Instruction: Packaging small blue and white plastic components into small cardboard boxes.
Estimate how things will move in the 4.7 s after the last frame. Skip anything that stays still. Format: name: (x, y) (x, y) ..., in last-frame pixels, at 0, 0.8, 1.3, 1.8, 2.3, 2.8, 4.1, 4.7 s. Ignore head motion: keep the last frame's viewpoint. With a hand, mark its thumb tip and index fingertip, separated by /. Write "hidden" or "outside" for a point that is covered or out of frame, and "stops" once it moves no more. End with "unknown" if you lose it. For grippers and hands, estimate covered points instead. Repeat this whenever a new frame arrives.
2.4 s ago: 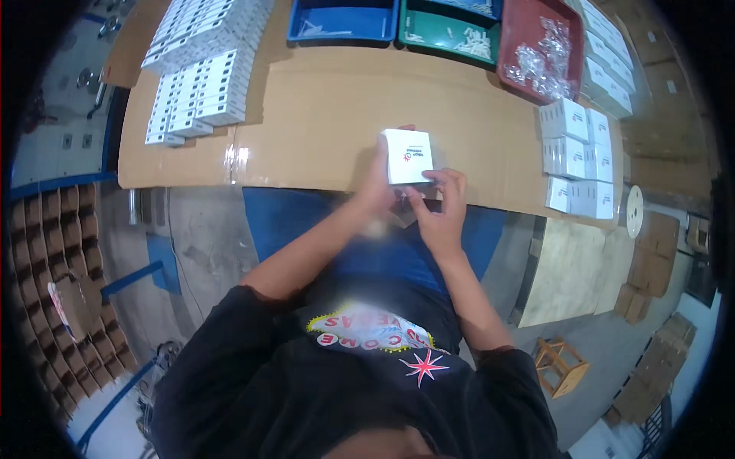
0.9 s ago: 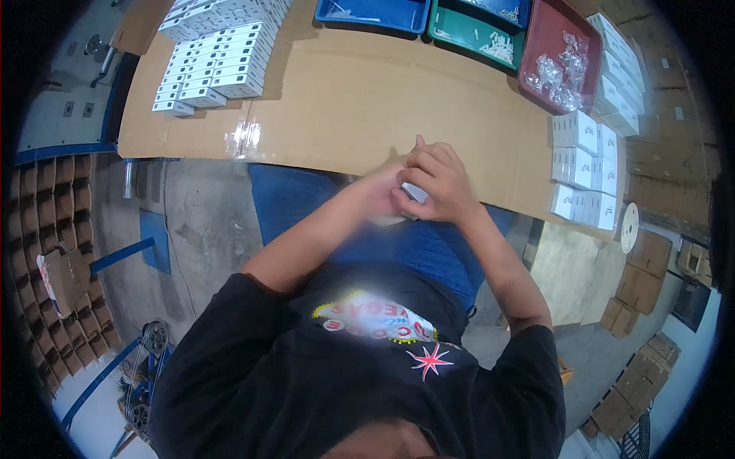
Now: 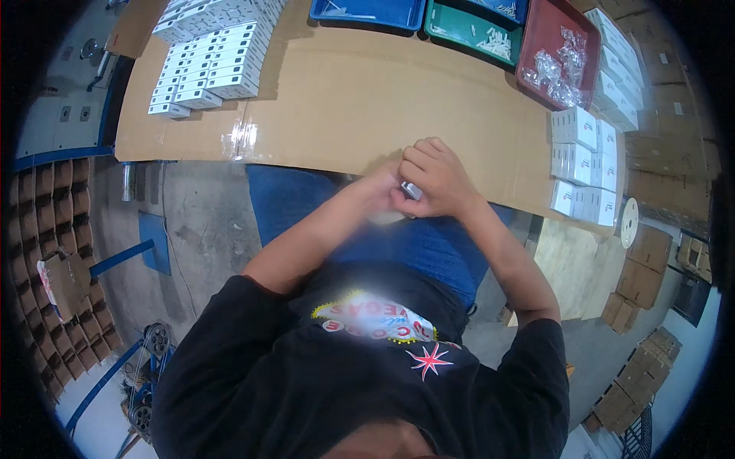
white square device base with exposed fittings: (408, 189) (414, 146) (411, 135) (404, 122) (401, 133) (408, 133) (413, 127) (413, 127)
white square cover plate with logo: (413, 188) (461, 164) (474, 147) (470, 145) (459, 149) (461, 145) stops
left hand: (427, 162)/(435, 163) (394, 108)/(430, 125) (400, 124)/(417, 114) (405, 136)/(386, 94) (399, 158)/(383, 104) (395, 156)/(393, 106) (361, 132)/(367, 115) (367, 127)/(366, 115)
right hand: (399, 193)/(410, 179) (441, 158)/(464, 155) (451, 138)/(480, 144) (444, 146)/(476, 147) (439, 169)/(470, 166) (443, 165)/(463, 138) (535, 73)/(543, 74) (530, 69)/(539, 72)

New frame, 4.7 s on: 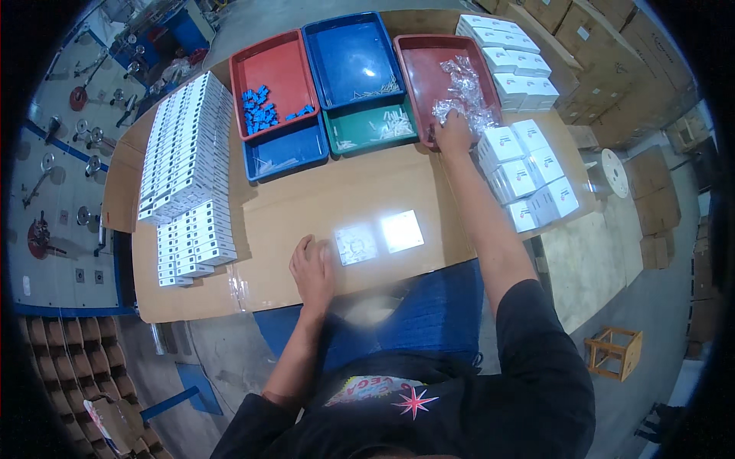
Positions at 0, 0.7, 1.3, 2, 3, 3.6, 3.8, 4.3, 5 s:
small clear plastic bag: hidden (466, 124) (412, 207) (376, 265) hidden hidden hidden (363, 244) (359, 264)
small white plastic wall plug: hidden hidden hidden hidden hidden hidden (380, 127) (374, 218) (356, 252)
left hand: (327, 253)/(324, 243) (328, 251)/(323, 242) (386, 222)/(405, 217) (361, 255)/(366, 249) (345, 254)/(356, 254) (352, 256)/(359, 258) (354, 258)/(360, 260) (342, 248)/(360, 252) (351, 251)/(356, 251)
right hand: (440, 121)/(448, 118) (460, 123)/(460, 124) (426, 219)/(424, 216) (382, 250)/(380, 247) (387, 124)/(388, 121) (379, 124)/(379, 117) (379, 129)/(380, 123) (369, 220)/(371, 213) (358, 254)/(361, 248)

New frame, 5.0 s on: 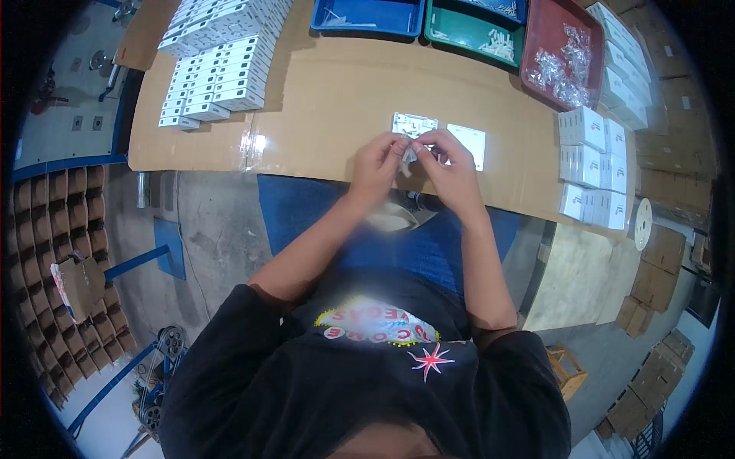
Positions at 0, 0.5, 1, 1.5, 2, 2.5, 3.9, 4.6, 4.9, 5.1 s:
small clear plastic bag: (408, 160) (407, 158) (407, 162) (409, 157) (403, 145) (407, 147) (406, 143) (411, 144) (406, 147) (404, 148)
small white plastic wall plug: hidden hidden hidden hidden hidden hidden (441, 44) (416, 132) (408, 134) hidden
left hand: (405, 142)/(408, 145) (401, 138)/(409, 141) (403, 142)/(411, 142) (403, 145)/(405, 142) (388, 142)/(392, 146) (393, 144)/(396, 147) (390, 134)/(395, 140) (400, 133)/(406, 135) stops
right hand: (413, 149)/(418, 143) (414, 157)/(418, 149) (422, 157)/(416, 154) (418, 155)/(416, 150) (446, 48)/(446, 44) (438, 26)/(434, 20) (443, 52)/(449, 52) (424, 137)/(423, 129) (414, 137)/(417, 133) (410, 140)/(412, 136)

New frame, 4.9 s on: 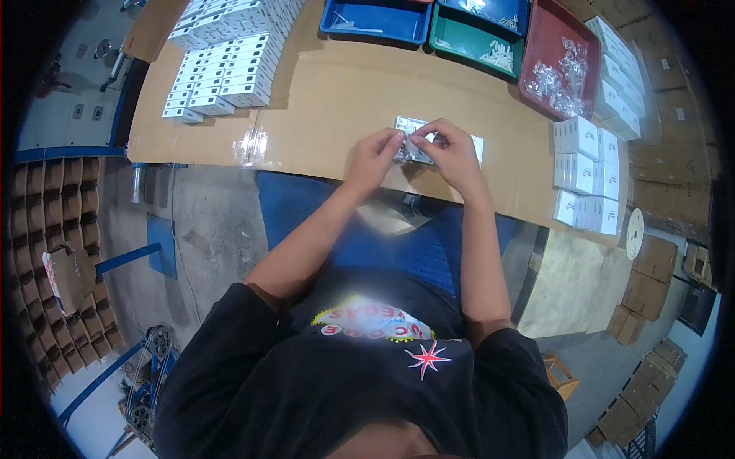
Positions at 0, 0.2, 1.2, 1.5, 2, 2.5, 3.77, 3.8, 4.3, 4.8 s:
small metal screw: hidden hidden hidden hidden hidden (479, 19) (410, 136) (411, 137) hidden hidden
left hand: (399, 135)/(406, 138) (398, 134)/(405, 139) (397, 143)/(398, 141) (392, 146)/(391, 143) (389, 148)/(389, 147) (388, 149)/(391, 149) (397, 134)/(406, 134) (398, 134)/(406, 134) (397, 133)/(407, 132) (391, 145)/(392, 145)
right hand: (416, 141)/(418, 137) (411, 143)/(413, 140) (440, 100)/(439, 100) (477, 23)/(478, 21) (470, 11)/(473, 10) (479, 21)/(481, 19) (418, 143)/(418, 139) (419, 143)/(418, 138) (420, 139)/(419, 135) (484, 25)/(485, 23)

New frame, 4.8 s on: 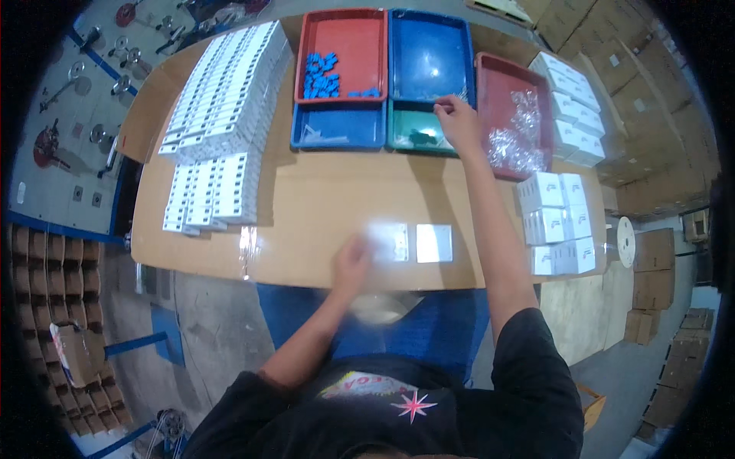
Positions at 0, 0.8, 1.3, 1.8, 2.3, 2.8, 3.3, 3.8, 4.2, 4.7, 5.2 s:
small metal screw: hidden hidden (390, 219) (382, 241) hidden hidden hidden hidden hidden hidden hidden
left hand: (369, 243)/(371, 243) (373, 248)/(375, 246) (375, 237)/(380, 236) (377, 239)/(378, 232) (368, 233)/(375, 226) (370, 234)/(373, 227) (375, 234)/(377, 229) stops
right hand: (436, 106)/(437, 103) (426, 91)/(428, 90) (395, 219)/(398, 213) (386, 243)/(393, 237) (389, 238)/(391, 233) (393, 230)/(392, 230) (397, 217)/(395, 216) (370, 130)/(369, 127) (373, 122)/(372, 122) (373, 120)/(374, 112) (413, 217)/(416, 210)

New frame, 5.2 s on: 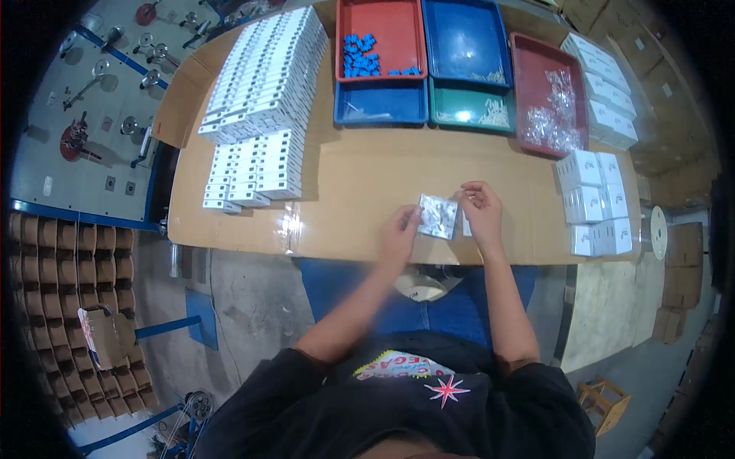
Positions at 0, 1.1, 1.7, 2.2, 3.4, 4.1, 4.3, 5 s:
thin translucent plastic stick: (458, 193) (434, 208) hidden hidden hidden hidden hidden hidden
left hand: (418, 212)/(420, 211) (419, 212)/(422, 207) (420, 214)/(420, 208) (418, 212)/(420, 206) (419, 214)/(418, 194) (424, 219)/(424, 210) stops
right hand: (457, 193)/(461, 187) (440, 210)/(444, 211) (437, 216)/(439, 213) (439, 222)/(435, 215) (445, 217)/(439, 212) (449, 220)/(444, 216) (449, 220)/(444, 217) (443, 222)/(442, 215)

